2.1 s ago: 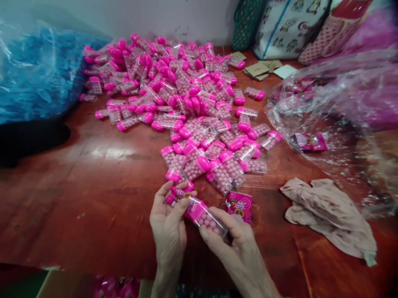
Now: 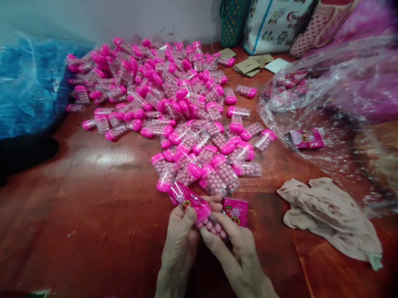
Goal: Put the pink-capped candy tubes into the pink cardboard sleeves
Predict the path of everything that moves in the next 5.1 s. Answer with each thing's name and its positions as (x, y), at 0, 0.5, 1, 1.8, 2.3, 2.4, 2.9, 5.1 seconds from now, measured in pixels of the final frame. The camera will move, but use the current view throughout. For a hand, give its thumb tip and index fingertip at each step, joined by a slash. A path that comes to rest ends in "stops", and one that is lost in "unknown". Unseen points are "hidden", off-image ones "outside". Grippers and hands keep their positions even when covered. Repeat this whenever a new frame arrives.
pink-capped candy tube: (211, 223) (215, 229) (218, 227) (215, 241) (217, 237) (217, 234) (227, 238) hidden
pink printed sleeve: (188, 200) (191, 204) (200, 195) (227, 202) (229, 199) (226, 197) (220, 195) (206, 220)
left hand: (197, 205)/(207, 201) (212, 220)/(220, 214) (219, 221)/(225, 218) (227, 242)/(228, 236) (229, 235)/(232, 233) (226, 233)/(229, 229) (217, 226)/(220, 214) (212, 218)/(218, 243)
right hand: (208, 235)/(202, 214) (210, 240)/(205, 216) (210, 232)/(207, 224) (234, 222)/(220, 244) (231, 223)/(218, 227) (230, 223)/(216, 219) (231, 219)/(219, 221) unknown

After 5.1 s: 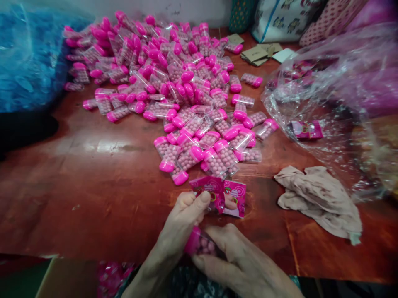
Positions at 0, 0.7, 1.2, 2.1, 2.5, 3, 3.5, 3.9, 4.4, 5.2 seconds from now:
pink-capped candy tube: hidden (204, 243) (251, 218) (240, 211) (253, 204) (246, 210) (243, 216) (252, 218) (250, 216) (303, 223)
pink printed sleeve: (207, 193) (190, 175) (214, 183) (212, 205) (219, 204) (215, 204) (215, 205) (219, 205) (218, 208) (204, 199)
left hand: (213, 191)/(218, 212) (192, 174)/(209, 178) (216, 186)/(227, 185) (209, 192)/(204, 196) (210, 194)/(211, 204) (208, 202)/(210, 199) (205, 201)/(209, 189) (211, 203)/(216, 190) (217, 208)/(224, 208) (206, 198)/(204, 187)

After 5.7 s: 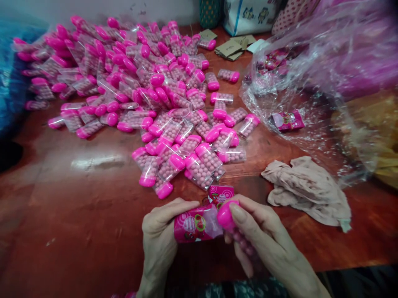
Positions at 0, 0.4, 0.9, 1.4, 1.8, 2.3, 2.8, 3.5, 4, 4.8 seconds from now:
pink-capped candy tube: (239, 232) (233, 224) (229, 214) (225, 227) (238, 224) (236, 213) (232, 213) (233, 216) (241, 216) (233, 209)
pink printed sleeve: (197, 224) (200, 227) (200, 199) (202, 191) (209, 188) (213, 182) (209, 185) (223, 179) (256, 184) (251, 182)
left hand: (196, 213)/(199, 207) (199, 216)/(206, 211) (193, 211)/(201, 201) (208, 199)/(210, 205) (229, 198)/(233, 194) (236, 197)/(240, 191) (227, 197)/(231, 190) (238, 209)/(244, 196) (253, 220)/(250, 208) (238, 200)/(244, 207)
right hand: (229, 207)/(224, 228) (221, 225)/(213, 221) (213, 214)/(215, 215) (211, 234)/(209, 241) (229, 234)/(227, 266) (225, 216)/(222, 236) (222, 220)/(223, 243) (239, 203)/(220, 222) (248, 198)/(241, 195) (243, 200)/(234, 207)

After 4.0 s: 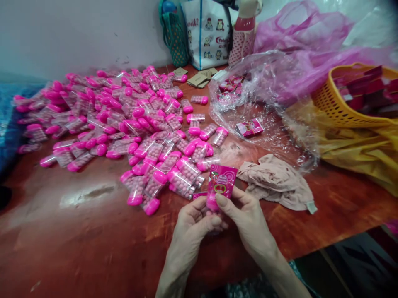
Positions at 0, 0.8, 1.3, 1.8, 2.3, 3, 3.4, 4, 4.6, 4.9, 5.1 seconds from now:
pink-capped candy tube: (213, 214) (204, 208) (211, 208) (206, 205) (207, 209) (202, 209) (213, 206) (216, 215) (214, 213) (214, 212) (213, 207)
pink printed sleeve: (221, 184) (217, 182) (220, 181) (219, 181) (235, 189) (220, 187) (228, 177) (221, 185) (218, 182) (218, 181) (216, 178)
left hand: (222, 214)/(222, 205) (207, 199)/(215, 205) (204, 195)/(211, 201) (207, 196)/(202, 197) (217, 204)/(212, 208) (190, 196)/(200, 204) (199, 204)/(203, 201) (207, 204)/(212, 201) (206, 199)/(212, 201) (205, 197)/(209, 204) (201, 193)/(206, 199)
right hand: (215, 196)/(212, 195) (211, 198)/(206, 206) (227, 184)/(214, 195) (214, 194)/(204, 207) (212, 193)/(210, 195) (207, 198)/(206, 224) (221, 191)/(209, 197) (220, 197)/(206, 202) (218, 194)/(205, 204) (216, 193)/(206, 204) (215, 197)/(205, 203)

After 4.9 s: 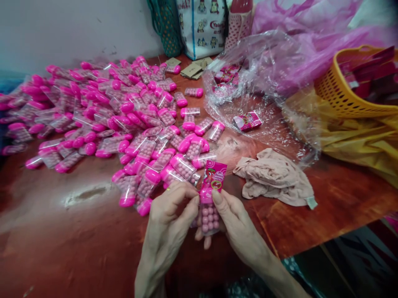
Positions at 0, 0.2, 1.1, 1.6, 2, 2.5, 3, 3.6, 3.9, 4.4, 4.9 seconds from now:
pink-capped candy tube: (209, 213) (208, 208) (209, 202) (206, 206) (210, 212) (202, 215) (200, 215) (203, 216) (194, 220) (197, 217) (201, 212)
pink printed sleeve: (213, 180) (211, 176) (206, 172) (194, 175) (196, 183) (186, 185) (182, 191) (185, 190) (175, 196) (178, 199) (179, 194)
left hand: (199, 197)/(204, 205) (195, 193)/(200, 199) (194, 193)/(197, 188) (190, 187)/(195, 185) (194, 194)/(206, 189) (198, 200)/(205, 198) (189, 210)/(202, 204) (195, 207)/(202, 197) (182, 197)/(183, 193) (172, 197)/(181, 183) (175, 195)/(187, 184)
right hand: (211, 193)/(200, 204) (209, 198)/(199, 204) (209, 201)/(203, 209) (202, 206)/(199, 214) (206, 219)/(195, 209) (201, 225)/(190, 215) (201, 219)/(198, 233) (201, 218)/(195, 226) (194, 223)/(192, 232) (192, 219)/(187, 206) (195, 214)/(191, 200)

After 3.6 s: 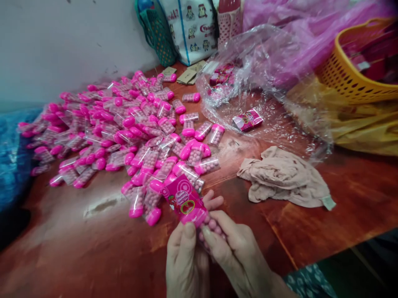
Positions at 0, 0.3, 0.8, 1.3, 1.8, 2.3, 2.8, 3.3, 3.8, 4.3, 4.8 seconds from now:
pink-capped candy tube: (205, 227) (198, 231) (202, 227) (204, 222) (202, 220) (197, 219) (206, 222) (200, 217) (205, 220) (207, 222) (207, 223)
pink printed sleeve: (185, 201) (177, 208) (181, 209) (182, 204) (177, 203) (175, 201) (185, 200) (181, 197) (217, 190) (232, 199) (211, 190)
left hand: (196, 218)/(204, 206) (183, 209)/(184, 204) (175, 207)/(183, 193) (178, 205)/(189, 193) (180, 201)/(186, 194) (176, 206)/(189, 198) (193, 210)/(207, 201) (196, 211)/(201, 205) (211, 220)/(214, 214) (219, 226)/(221, 220) (210, 210)/(216, 219)
right hand: (203, 230)/(198, 237) (198, 234)/(197, 243) (196, 230)/(191, 215) (199, 225)/(195, 209) (195, 227)/(196, 227) (195, 224)/(189, 227) (201, 226)/(192, 221) (208, 216)/(204, 207) (211, 204)/(209, 217) (210, 209)/(210, 225) (217, 201)/(206, 208)

